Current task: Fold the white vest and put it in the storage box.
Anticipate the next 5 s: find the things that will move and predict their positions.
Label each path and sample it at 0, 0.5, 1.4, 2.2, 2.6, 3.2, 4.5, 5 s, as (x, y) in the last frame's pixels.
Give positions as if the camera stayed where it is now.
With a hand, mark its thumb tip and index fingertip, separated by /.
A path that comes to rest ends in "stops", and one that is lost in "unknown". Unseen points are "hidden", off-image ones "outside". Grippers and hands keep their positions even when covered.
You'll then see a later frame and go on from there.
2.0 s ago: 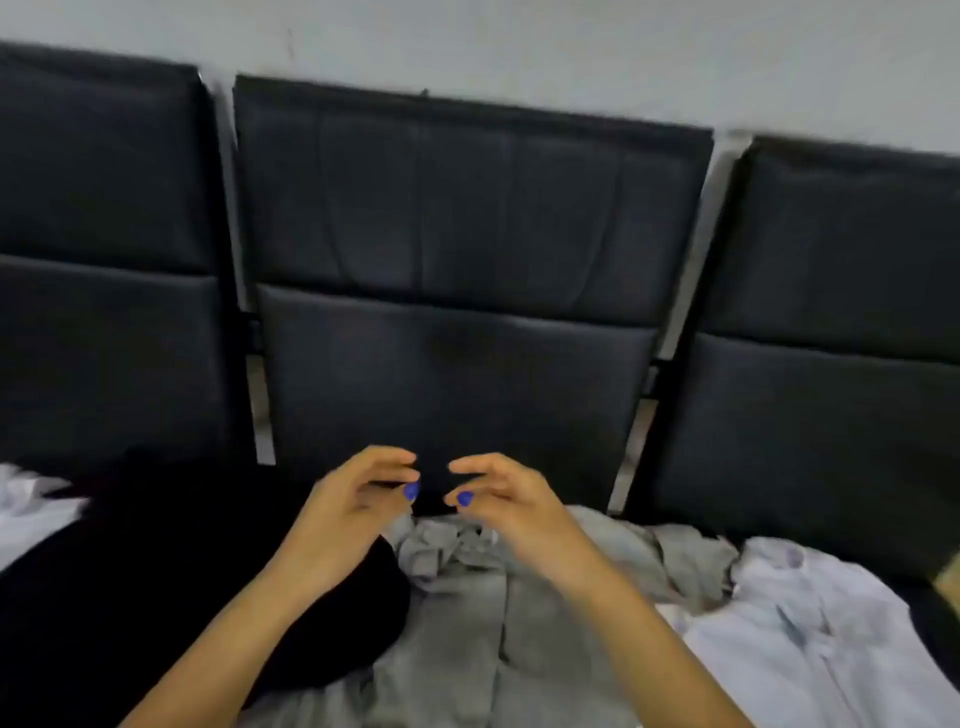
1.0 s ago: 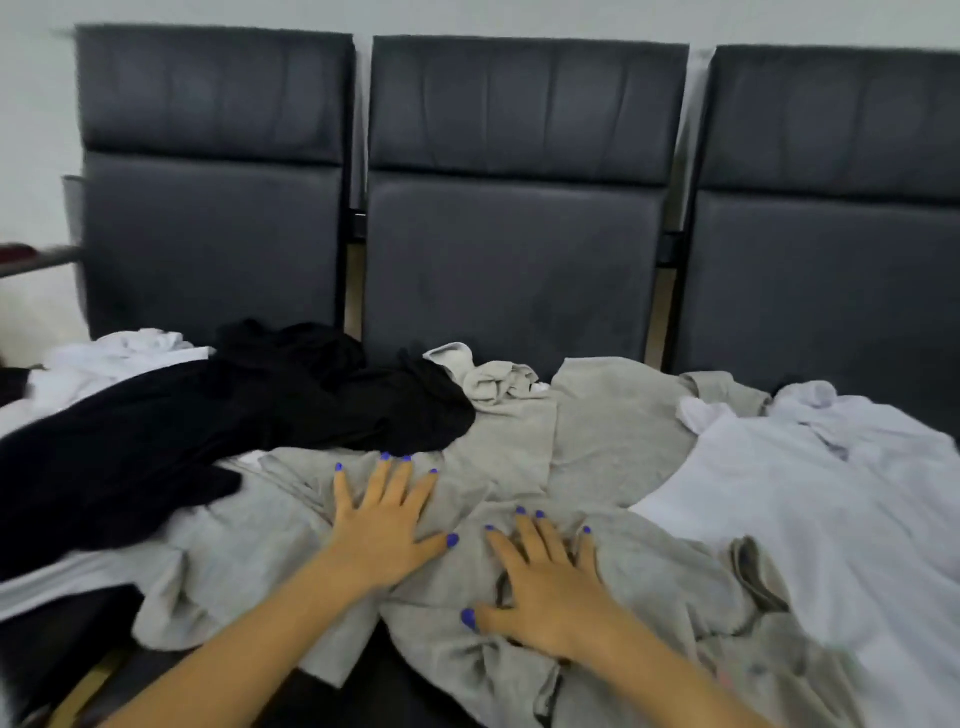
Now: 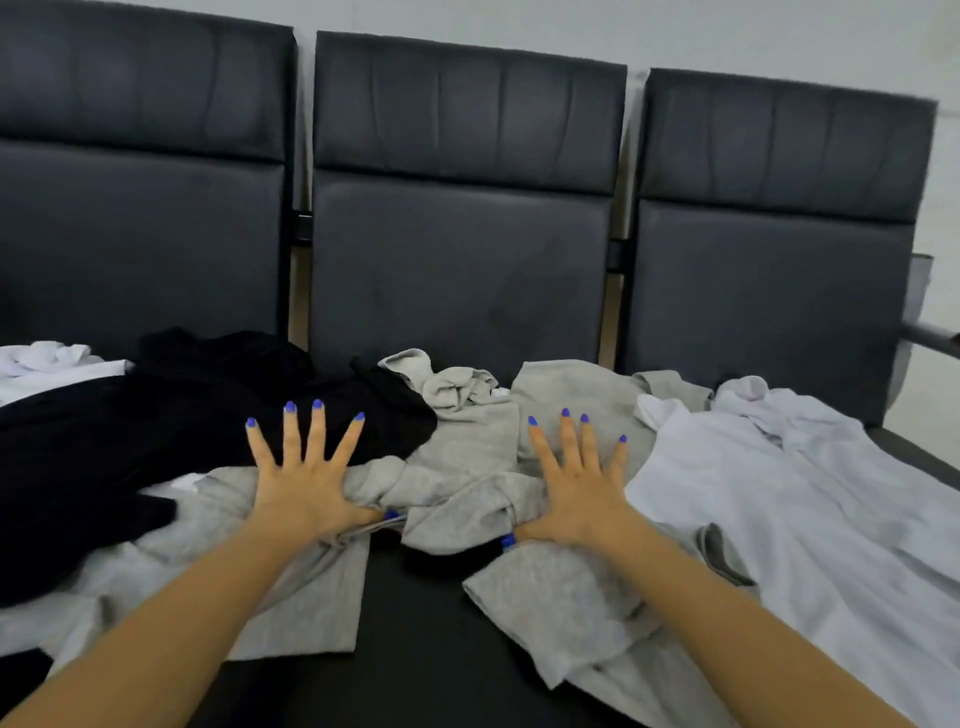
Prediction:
white vest: (48, 369) (48, 369) (48, 369) (48, 369) (48, 369) (48, 369) (404, 473) (309, 549)
bunch of grey and black clothes: (450, 488) (438, 462) (919, 413) (901, 489) (864, 496) stops
left hand: (402, 497)/(355, 421) (373, 478)/(344, 483) outside (590, 540)/(572, 449) (382, 626)/(349, 564) (390, 573)/(378, 523) (233, 481)/(201, 474) (27, 483)/(57, 441)
right hand: (500, 531)/(541, 416) (496, 478)/(535, 454) outside (815, 514)/(814, 508) (420, 552)/(438, 504) (586, 532)/(589, 500) (670, 597)/(677, 523) (539, 622)/(532, 603)

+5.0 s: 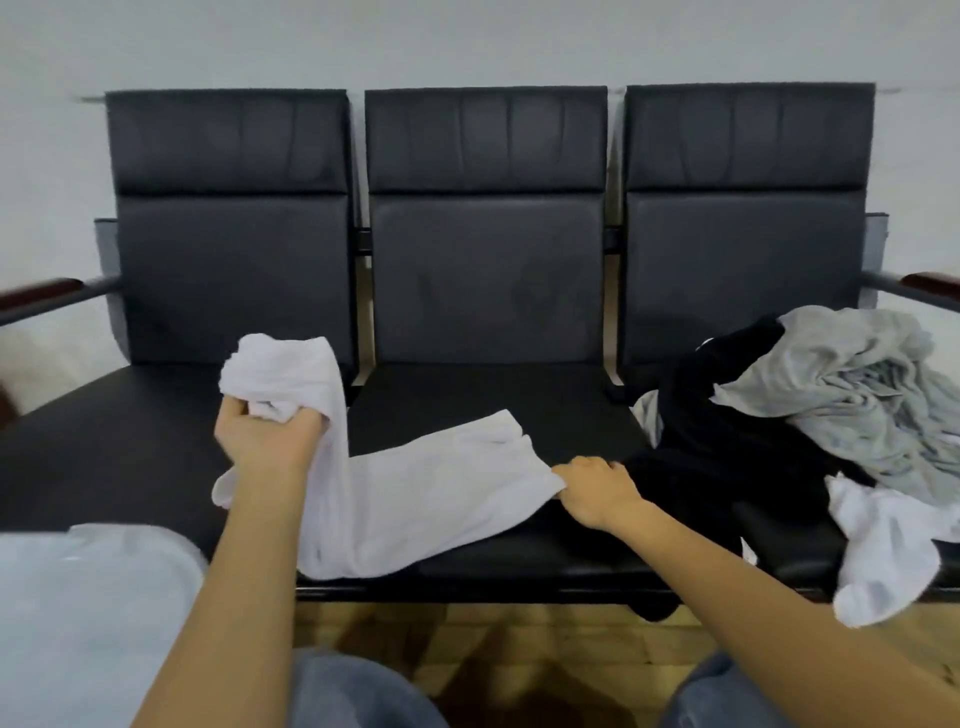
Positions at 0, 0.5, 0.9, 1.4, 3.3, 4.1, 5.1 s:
white vest: (382, 495) (429, 450) (439, 483) (478, 488) (473, 493) (495, 505) (501, 531)
left hand: (278, 386)/(291, 363) (213, 378)/(247, 376) (242, 376)/(270, 384) (394, 349)/(447, 346) (446, 405)/(453, 397) (447, 412)/(456, 413) (527, 440)/(509, 441)
right hand: (559, 482)/(555, 478) (700, 404)/(660, 411) (694, 462)/(662, 475) (554, 466)/(543, 394) (510, 404)/(515, 414) (528, 398)/(516, 416) (544, 378)/(498, 373)

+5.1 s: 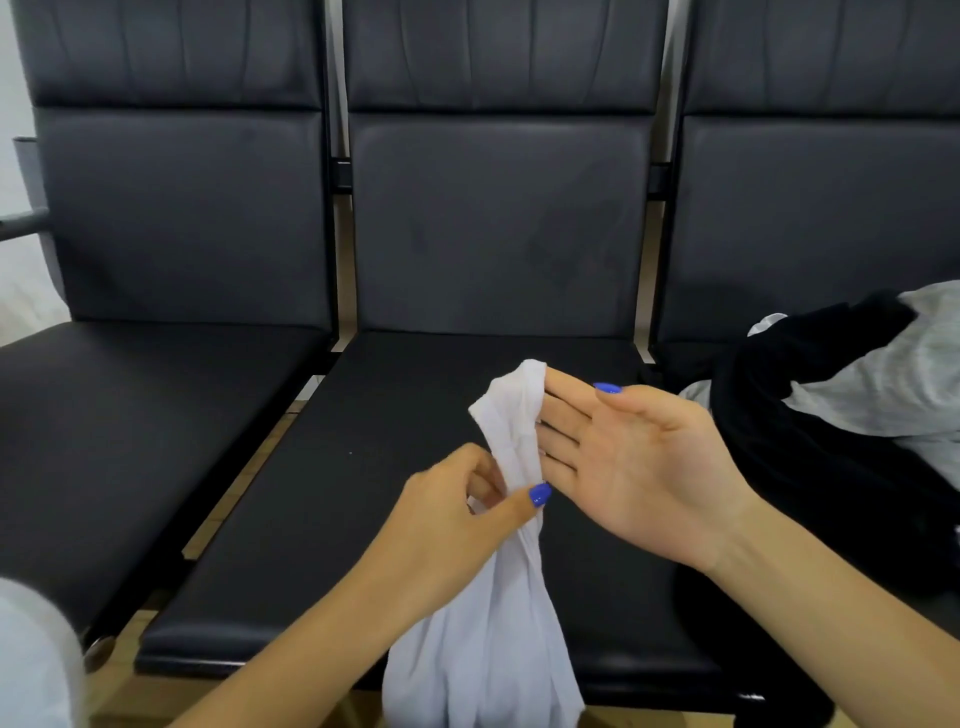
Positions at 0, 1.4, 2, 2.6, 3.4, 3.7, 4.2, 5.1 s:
white vest: (495, 600) (448, 593) (453, 622) hidden hidden hidden hidden (492, 468)
left hand: (540, 476)/(513, 475) (375, 383)/(414, 379) (338, 383)/(374, 411) unknown
right hand: (574, 391)/(501, 371) (496, 513)/(512, 516) (580, 550)/(525, 530) unknown

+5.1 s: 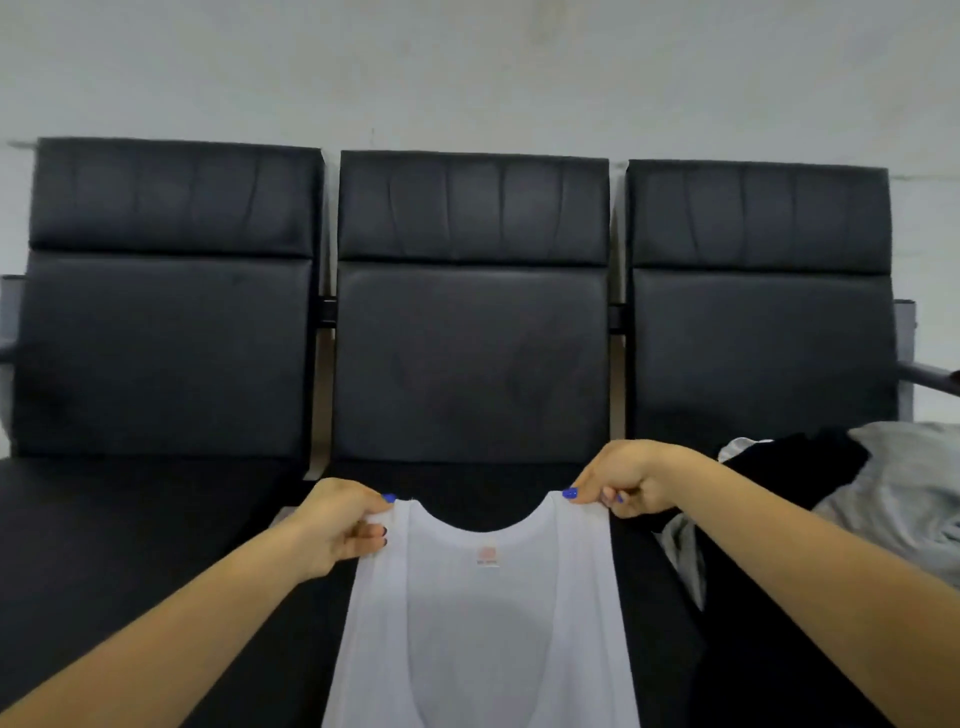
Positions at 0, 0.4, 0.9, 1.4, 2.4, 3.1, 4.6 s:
white vest: (483, 638) (473, 615) (465, 598) (503, 727) outside outside outside
bunch of grey and black clothes: (855, 510) (855, 510) (855, 510) (855, 510) (869, 549) (820, 520) (820, 520)

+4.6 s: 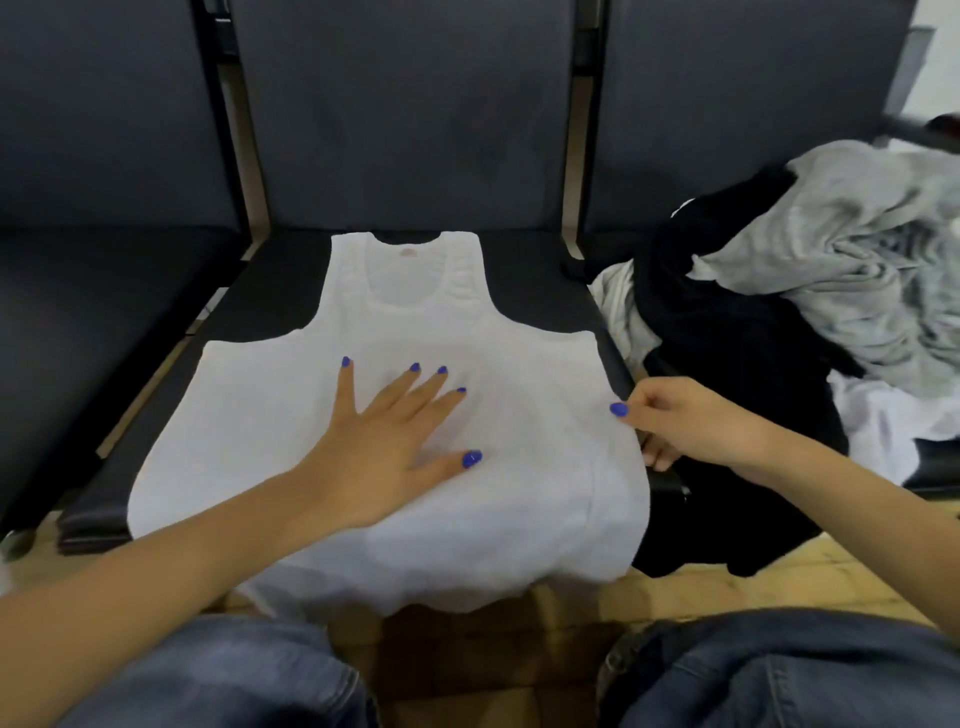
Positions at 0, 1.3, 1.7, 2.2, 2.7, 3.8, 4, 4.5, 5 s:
white vest: (413, 435) (412, 431) (421, 429) (419, 413) (419, 364) (411, 323) (409, 318) (394, 437) (385, 477)
left hand: (473, 456)/(468, 380) (293, 411)/(276, 365) (231, 382)/(194, 358) (378, 323)/(363, 291) (353, 246)/(338, 226) (311, 135)/(310, 130) (272, 80)/(275, 72) (58, 310)/(119, 280) (115, 501)/(135, 477)
right hand: (602, 403)/(628, 426) (531, 385)/(541, 347) (591, 364)/(615, 336) (464, 352)/(482, 350) (452, 250)/(464, 233) (489, 147)/(489, 144) (522, 112)/(523, 109) (580, 318)/(589, 305) (607, 477)/(566, 452)

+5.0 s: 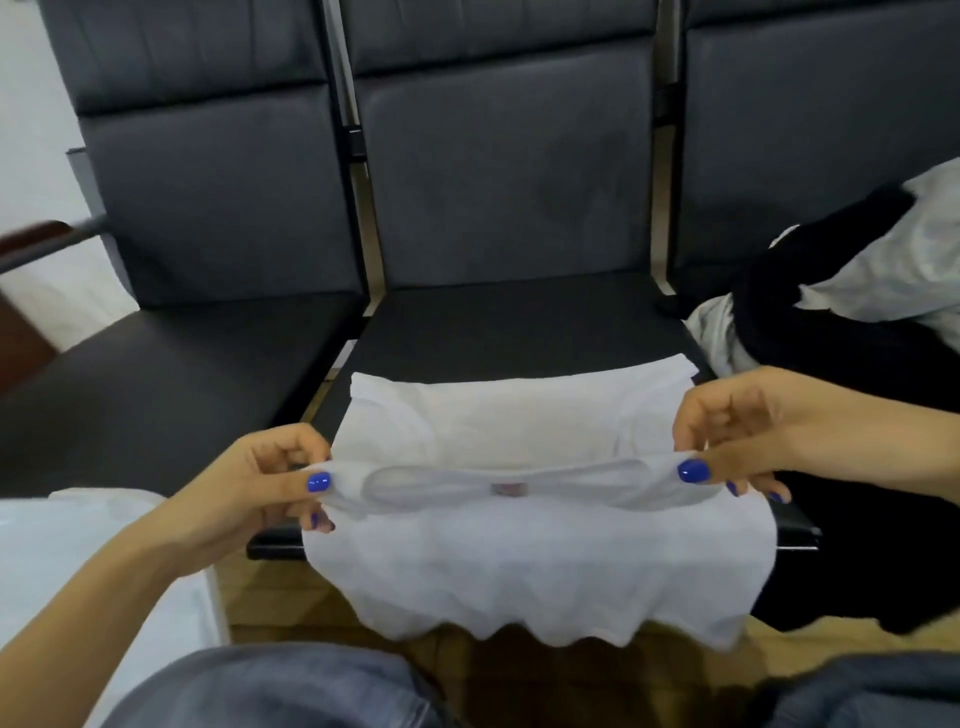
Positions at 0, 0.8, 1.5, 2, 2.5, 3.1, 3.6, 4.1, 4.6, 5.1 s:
white vest: (525, 495) (524, 492) (532, 484) (520, 475) (521, 474) (523, 480) (522, 501) (495, 462) (502, 396) (497, 352)
left hand: (328, 506)/(325, 492) (372, 459)/(360, 487) (378, 377)/(366, 385) (356, 390)/(341, 359) (352, 389)/(360, 363) (375, 406)/(352, 398) (317, 351)/(310, 348) (147, 260)/(134, 256) (285, 273)/(279, 271) (332, 249)/(327, 242)
right hand: (732, 497)/(684, 480) (632, 510)/(617, 514) (687, 365)/(702, 376) (685, 358)/(702, 364) (713, 372)/(689, 353) (687, 375)/(702, 367) (767, 374)/(788, 385) (882, 227)/(870, 229) (728, 238)/(706, 237) (657, 222)/(660, 220)

